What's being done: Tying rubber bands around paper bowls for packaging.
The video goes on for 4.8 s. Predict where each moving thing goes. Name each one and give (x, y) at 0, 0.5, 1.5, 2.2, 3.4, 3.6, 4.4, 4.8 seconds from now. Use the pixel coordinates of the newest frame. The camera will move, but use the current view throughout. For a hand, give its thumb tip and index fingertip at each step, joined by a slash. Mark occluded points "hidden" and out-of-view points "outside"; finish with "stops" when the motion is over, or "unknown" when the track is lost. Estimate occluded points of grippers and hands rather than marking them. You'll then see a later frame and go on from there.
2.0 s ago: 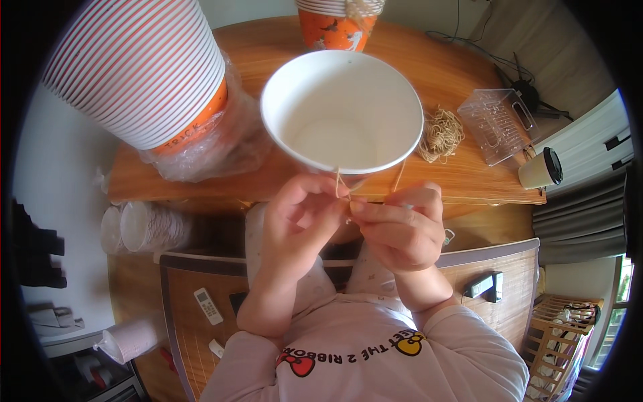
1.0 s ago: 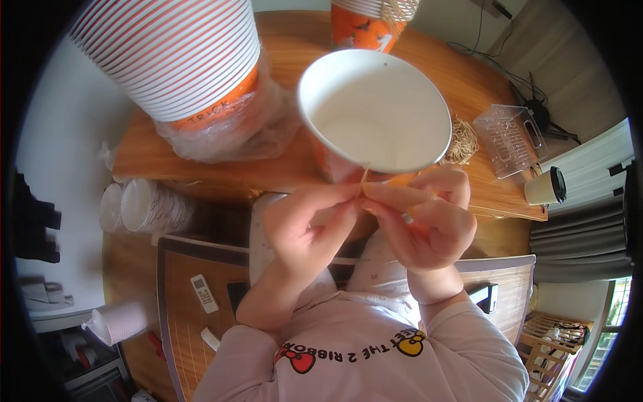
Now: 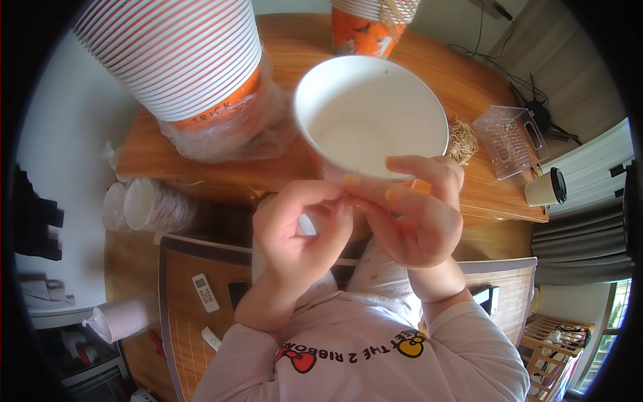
piece of tan twine: (351, 191) (356, 188) (356, 188) (367, 187) (366, 195) (367, 196) (364, 201) (369, 223)
left hand: (345, 203)/(339, 189) (346, 209)/(342, 190) (345, 204)/(344, 187) (347, 202)/(350, 189) (359, 202)/(360, 191) (360, 198)/(366, 193) (360, 204)/(368, 200) (371, 203)/(377, 201)
right hand: (352, 201)/(368, 180) (355, 202)/(392, 196) (363, 199)/(391, 196) (368, 202)/(392, 203) (371, 202)/(397, 191) (371, 204)/(397, 193) (366, 228)/(370, 208) (358, 258)/(365, 256)

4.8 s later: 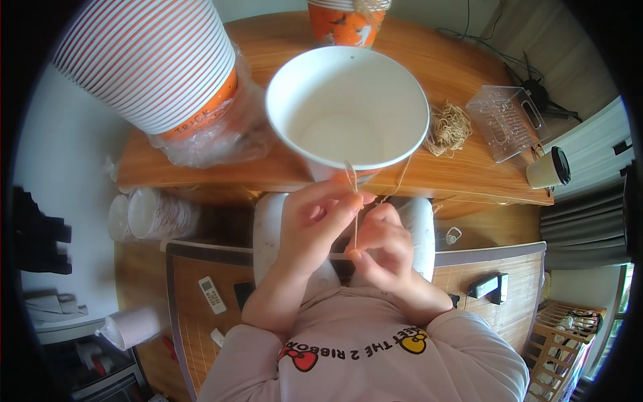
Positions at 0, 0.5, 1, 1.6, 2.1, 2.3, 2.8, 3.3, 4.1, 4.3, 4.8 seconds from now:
orange paper bucket with white inside: (347, 113) (350, 115) (374, 169) (353, 238) (377, 130) (361, 133) (358, 130) (351, 122) stops
piece of tan twine: (357, 216) (349, 245) (426, 309) (430, 272) (386, 195) (366, 195) (383, 210) (392, 209) (416, 166) stops
left hand: (354, 196)/(363, 193) (323, 194)/(311, 178) (235, 237)/(314, 143) (235, 195)/(268, 160) (357, 292)/(366, 290) (368, 277)/(391, 252) (272, 224)/(296, 226) (236, 215)/(258, 232) (399, 252)/(397, 234) (393, 243)/(390, 235) (383, 237)/(381, 234)
right hand: (349, 252)/(356, 250) (337, 291)/(344, 285) (486, 353)/(483, 339) (470, 322)/(457, 299) (371, 271)/(376, 266) (359, 263)/(361, 257) (373, 247)/(377, 238) (387, 234)/(390, 226) (394, 234)/(415, 212) (401, 231)/(431, 218) (403, 224)/(433, 232)

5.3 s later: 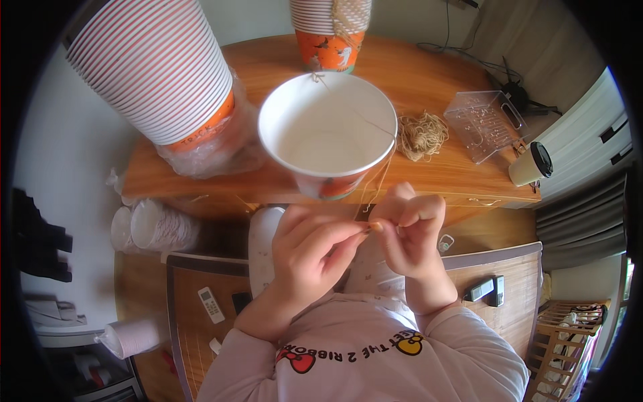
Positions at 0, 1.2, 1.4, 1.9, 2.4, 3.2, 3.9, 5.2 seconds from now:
piece of tan twine: (388, 166) (386, 141) (387, 141) (387, 141) (387, 141) (383, 138) (396, 147) (394, 145)
left hand: (354, 230)/(355, 227) (323, 199)/(316, 203) (324, 198)/(316, 203) (322, 200)/(316, 201) (334, 197)/(328, 202) (340, 196)/(329, 189) (317, 186)/(341, 191) (322, 190)/(338, 181)
right hand: (369, 221)/(401, 218) (356, 184)/(361, 181) (356, 185)/(360, 181) (358, 186)/(361, 182) (362, 189)/(360, 182) (358, 192)/(341, 174) (359, 209)/(362, 202) (353, 228)/(341, 222)

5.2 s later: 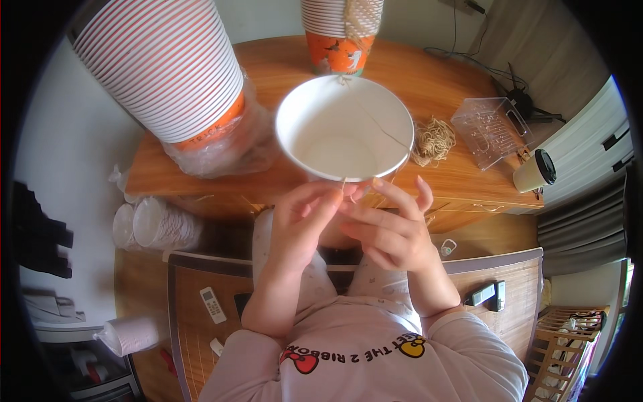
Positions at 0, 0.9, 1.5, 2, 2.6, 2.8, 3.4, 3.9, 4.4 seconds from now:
piece of tan twine: (405, 151) (400, 160) (400, 161) (402, 160) (404, 159) (405, 158) (404, 158) (398, 162) (391, 163)
left hand: (333, 193)/(349, 184) (347, 204)/(342, 197) (347, 201)/(341, 197) (346, 197)/(342, 195) (346, 201)/(341, 196) (340, 203)/(342, 199) (345, 212)/(346, 202) (351, 213)/(350, 202) (337, 214)/(330, 207)
right hand: (362, 232)/(351, 225) (358, 218)/(375, 214) (353, 227)/(380, 222) (353, 230)/(380, 225) (359, 221)/(383, 224) (359, 222)/(382, 222) (354, 223)/(372, 224) (360, 218)/(377, 221) (344, 220)/(370, 218)

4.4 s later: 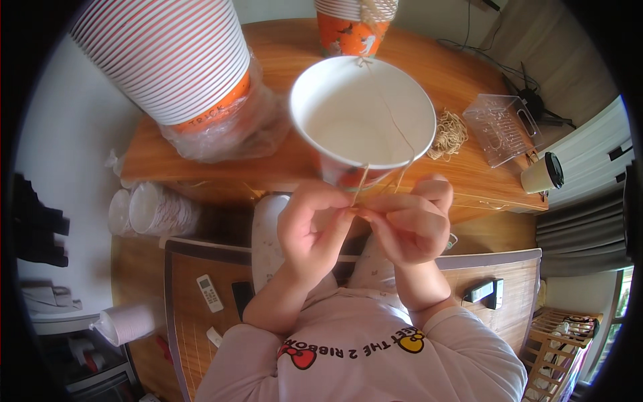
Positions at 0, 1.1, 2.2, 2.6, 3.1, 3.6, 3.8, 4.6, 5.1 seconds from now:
piece of tan twine: (408, 156) (366, 155) (366, 160) stops
left hand: (347, 207)/(341, 199) (333, 191)/(331, 177) (347, 201)/(343, 191) (343, 198)/(340, 189) (345, 196)/(341, 189) (346, 199)/(345, 192) (348, 200)/(346, 194) (355, 202)/(351, 199) (358, 201)/(355, 197)
right hand: (355, 213)/(385, 213) (342, 193)/(364, 189) (357, 196)/(400, 197) (348, 198)/(381, 203) (354, 200)/(371, 193) (356, 200)/(392, 202) (363, 198)/(397, 202) (368, 209)/(414, 204) (374, 208)/(423, 200)

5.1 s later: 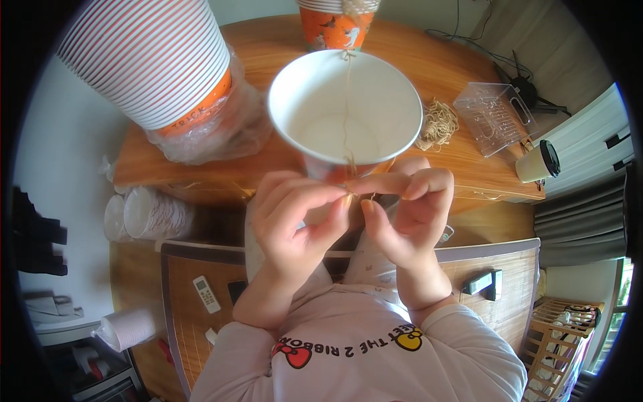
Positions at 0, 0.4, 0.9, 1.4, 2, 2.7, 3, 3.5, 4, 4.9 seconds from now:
orange paper bucket with white inside: (345, 113) (345, 111) (345, 112) (345, 112) (344, 112) (348, 114) (348, 114) (349, 113) (359, 111) (364, 161)
piece of tan twine: (350, 156) (349, 153) (354, 156) (359, 158) (358, 161) (359, 163) (361, 162) (384, 172) (417, 161) (389, 157)
left hand: (343, 196)/(338, 191) (344, 195)/(342, 191) (344, 194)/(342, 185) (342, 194)/(342, 187) (341, 194)/(338, 189) (335, 198)/(335, 191) (348, 213)/(348, 199) (339, 194)/(344, 188) (338, 169)/(346, 168) (314, 219)/(295, 210)
right hand: (359, 202)/(410, 192) (366, 196)/(413, 189) (360, 194)/(391, 181) (352, 195)/(384, 188) (355, 204)/(387, 197) (361, 206)/(396, 202) (362, 204)/(392, 204) (387, 210)/(416, 204) (431, 219)/(439, 199) (448, 132)/(432, 91)

